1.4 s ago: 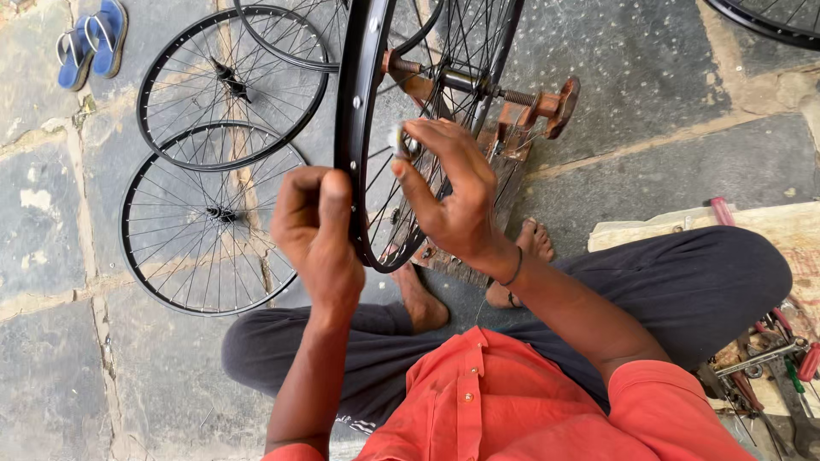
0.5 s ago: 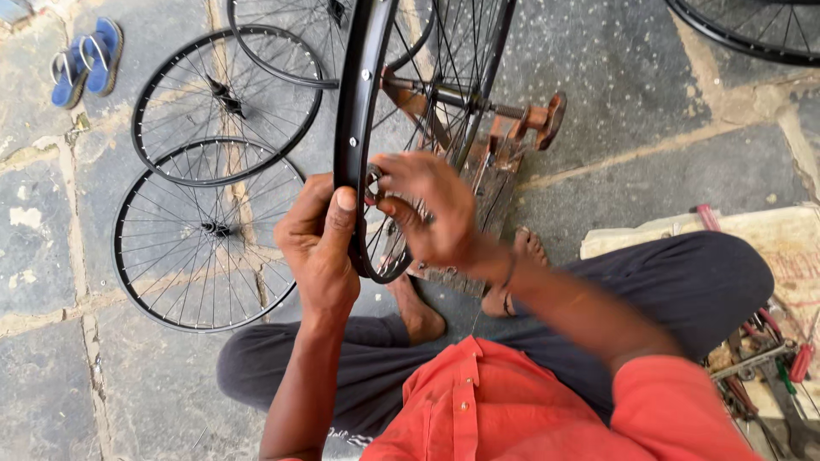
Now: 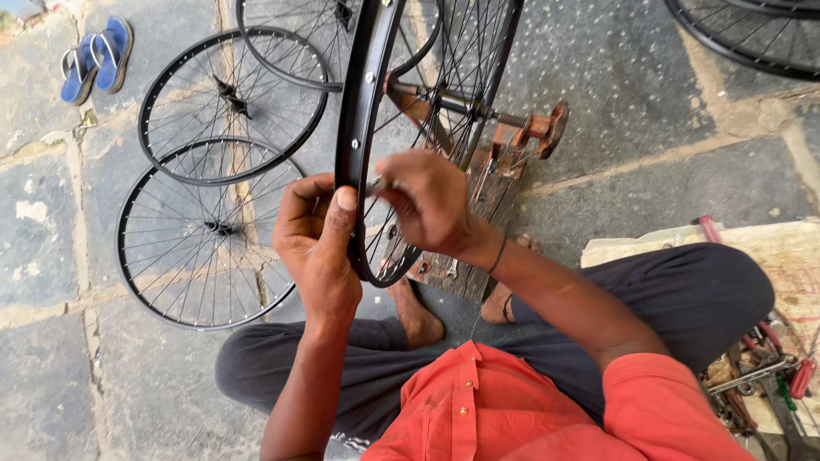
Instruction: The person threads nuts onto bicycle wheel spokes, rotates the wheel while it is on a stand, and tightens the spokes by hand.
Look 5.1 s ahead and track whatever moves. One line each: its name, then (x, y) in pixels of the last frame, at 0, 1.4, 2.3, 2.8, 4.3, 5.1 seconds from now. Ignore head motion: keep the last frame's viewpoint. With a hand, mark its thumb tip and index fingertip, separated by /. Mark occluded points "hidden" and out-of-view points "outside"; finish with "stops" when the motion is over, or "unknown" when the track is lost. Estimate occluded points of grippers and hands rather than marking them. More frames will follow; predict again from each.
black spoked bicycle wheel: (423, 113) (463, 148) (471, 150) (473, 147) (458, 159) (385, 145)
round metal spoke wrench: (375, 187) (441, 275) (406, 288) (415, 280) (411, 285) (362, 252)
left hand: (344, 194)/(338, 188) (421, 220)/(413, 227) (424, 226)/(423, 227) (424, 225)/(424, 232) (423, 220)/(414, 236) (338, 271)/(359, 266)
right hand: (371, 187)/(383, 166) (440, 282)/(445, 282) (391, 291)/(400, 280) (408, 276)/(417, 275) (405, 283)/(414, 280) (366, 263)/(356, 227)

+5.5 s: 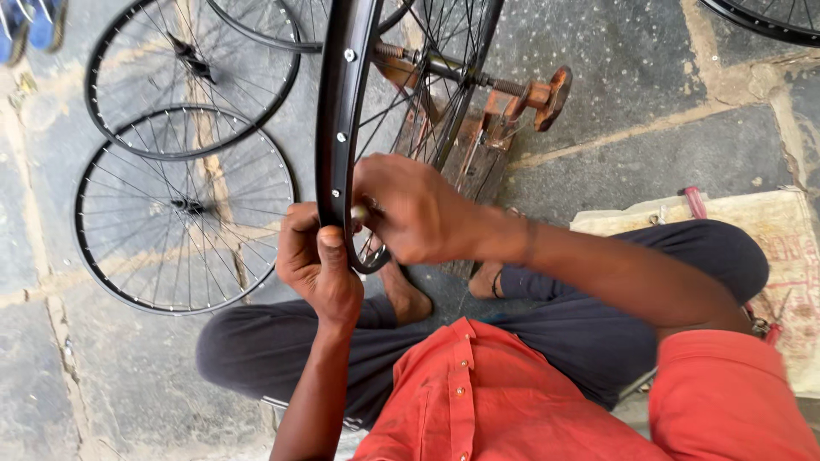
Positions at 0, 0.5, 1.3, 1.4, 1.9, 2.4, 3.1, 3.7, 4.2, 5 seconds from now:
black spoked bicycle wheel: (404, 96) (422, 90) (422, 88) (415, 88) (414, 88) (418, 89) (417, 83) (389, 127) (419, 134) (417, 137)
round metal spoke wrench: (360, 211) (370, 191) (402, 176) (415, 170) (367, 181) (367, 189) (363, 187) (409, 122) (473, 196) hidden
left hand: (332, 237)/(341, 223) (350, 205)/(356, 194) (331, 195)/(331, 192) (332, 192)/(334, 212) (329, 191)/(333, 191) (332, 201)/(337, 199) (329, 191)/(325, 178) (346, 176)/(327, 145) (339, 237)/(364, 237) (411, 244)/(408, 241)
right hand: (359, 218)/(351, 202) (360, 194)/(376, 190) (396, 196)/(401, 176) (400, 196)/(422, 170) (365, 210)/(342, 166) (363, 221)/(347, 182) (353, 167)/(363, 160) (416, 136)/(410, 117) (455, 194)/(483, 207) (445, 197)/(478, 217)

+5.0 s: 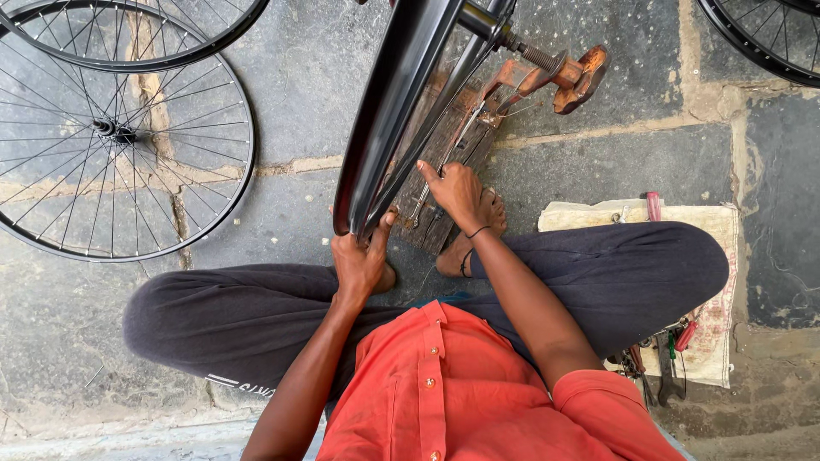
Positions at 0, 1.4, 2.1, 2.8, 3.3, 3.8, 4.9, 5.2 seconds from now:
black spoked bicycle wheel: (407, 96) (405, 107) (415, 110) (402, 106) (411, 103) (430, 65) (487, 46) (477, 43)
round metal spoke wrench: hidden hidden hidden hidden (442, 176) (406, 173) (385, 156) (392, 166)
left hand: (389, 217)/(383, 212) (383, 234)/(370, 221) (365, 243)/(320, 197) (382, 227)/(372, 216) (332, 262)/(324, 227) (380, 227)/(345, 184) (401, 225)/(365, 152) (390, 216)/(349, 152)
right hand: (418, 165)/(449, 190) (420, 168)/(448, 192) (420, 166)/(448, 190) (417, 165)/(446, 189) (423, 170)/(445, 191) (396, 202)/(421, 158) (368, 170)/(386, 137) (386, 180)/(425, 146)

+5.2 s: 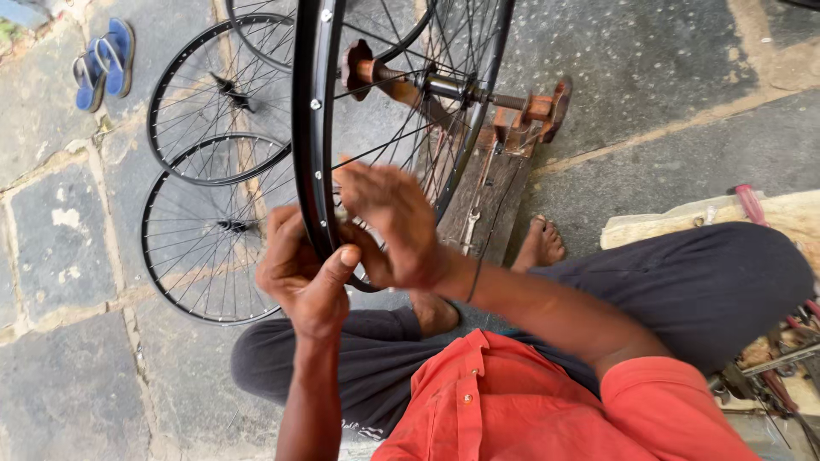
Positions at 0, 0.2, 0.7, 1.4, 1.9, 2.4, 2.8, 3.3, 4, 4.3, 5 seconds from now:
black spoked bicycle wheel: (397, 113) (398, 116) (403, 111) (393, 113) (397, 113) (400, 115) (401, 112) (398, 111) (380, 137) (428, 152) (430, 157)
round metal spoke wrench: (342, 211) (345, 207) (358, 197) (378, 182) (338, 188) (356, 183) (344, 170) (332, 188) (476, 147) (487, 217) hidden
left hand: (348, 247)/(324, 207) (355, 248)/(337, 203) (351, 234)/(298, 196) (249, 246)/(253, 204) (300, 204)/(301, 192) (308, 210)/(315, 208) (297, 197)/(301, 203) (306, 204)/(311, 182) (308, 240)/(315, 218) (351, 251)/(363, 248) (423, 260)/(416, 252)
right hand: (350, 222)/(354, 193) (355, 223)/(350, 200) (330, 196)/(320, 162) (376, 197)/(397, 170) (333, 216)/(337, 163) (363, 194)/(366, 179) (342, 190)/(330, 157) (326, 184)/(338, 174) (471, 168)/(476, 167) (465, 212)/(496, 225) (466, 208)/(496, 226)

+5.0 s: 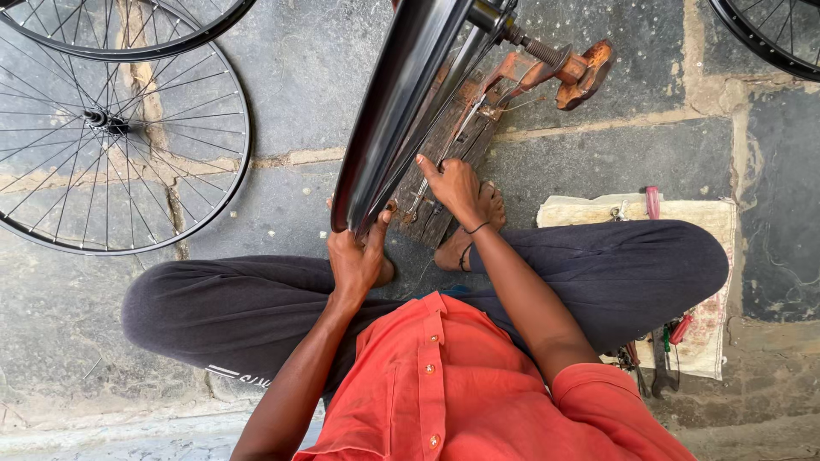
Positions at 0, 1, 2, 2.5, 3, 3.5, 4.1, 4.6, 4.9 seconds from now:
black spoked bicycle wheel: (410, 97) (416, 105) (410, 102) (403, 79) (463, 44) (464, 44) (475, 36) stops
round metal spoke wrench: hidden hidden (444, 172) (381, 185) (335, 133) (374, 135) (363, 111) (358, 144) (351, 145)
left hand: (386, 216)/(376, 205) (402, 207)/(336, 157) (344, 244)/(330, 227) (340, 219)/(337, 217) (342, 160)/(333, 145) (338, 155)/(346, 146) (334, 156)/(303, 133) (331, 159)/(327, 146) (332, 160)/(330, 137)
right hand: (418, 160)/(445, 185) (420, 159)/(448, 186) (422, 163)/(451, 170) (369, 211)/(377, 181) (332, 141)/(339, 111) (357, 155)/(381, 88) (358, 129)/(376, 84) (347, 185)/(332, 131) (343, 132)/(373, 123)

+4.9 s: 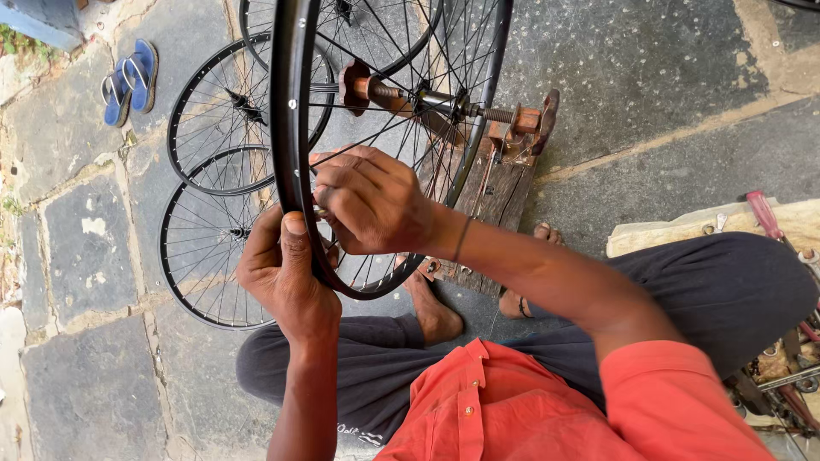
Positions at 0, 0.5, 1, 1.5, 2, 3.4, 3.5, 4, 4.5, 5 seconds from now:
black spoked bicycle wheel: (389, 118) (396, 112) (393, 111) (396, 113) (394, 113) (398, 112) (396, 114) (383, 148) (445, 177) (440, 182)
round metal spoke wrench: (322, 210) (332, 200) (374, 175) (336, 202) (323, 191) (336, 199) (331, 196) (430, 145) (504, 223) hidden
left hand: (295, 221)/(308, 207) (305, 211)/(325, 205) (310, 222)/(300, 199) (302, 216)/(299, 204) (299, 211)/(320, 210) (297, 206)/(327, 207) (298, 208)/(326, 208) (316, 201)/(310, 180) (379, 257)/(392, 260) (441, 269)/(437, 261)
right hand: (321, 203)/(327, 193) (342, 225)/(339, 190) (362, 195)/(388, 157) (326, 221)/(346, 180) (324, 198)/(332, 190) (333, 228)/(333, 167) (327, 223)/(320, 163) (434, 171)/(442, 146) (484, 223)/(516, 243) (485, 214)/(517, 235)

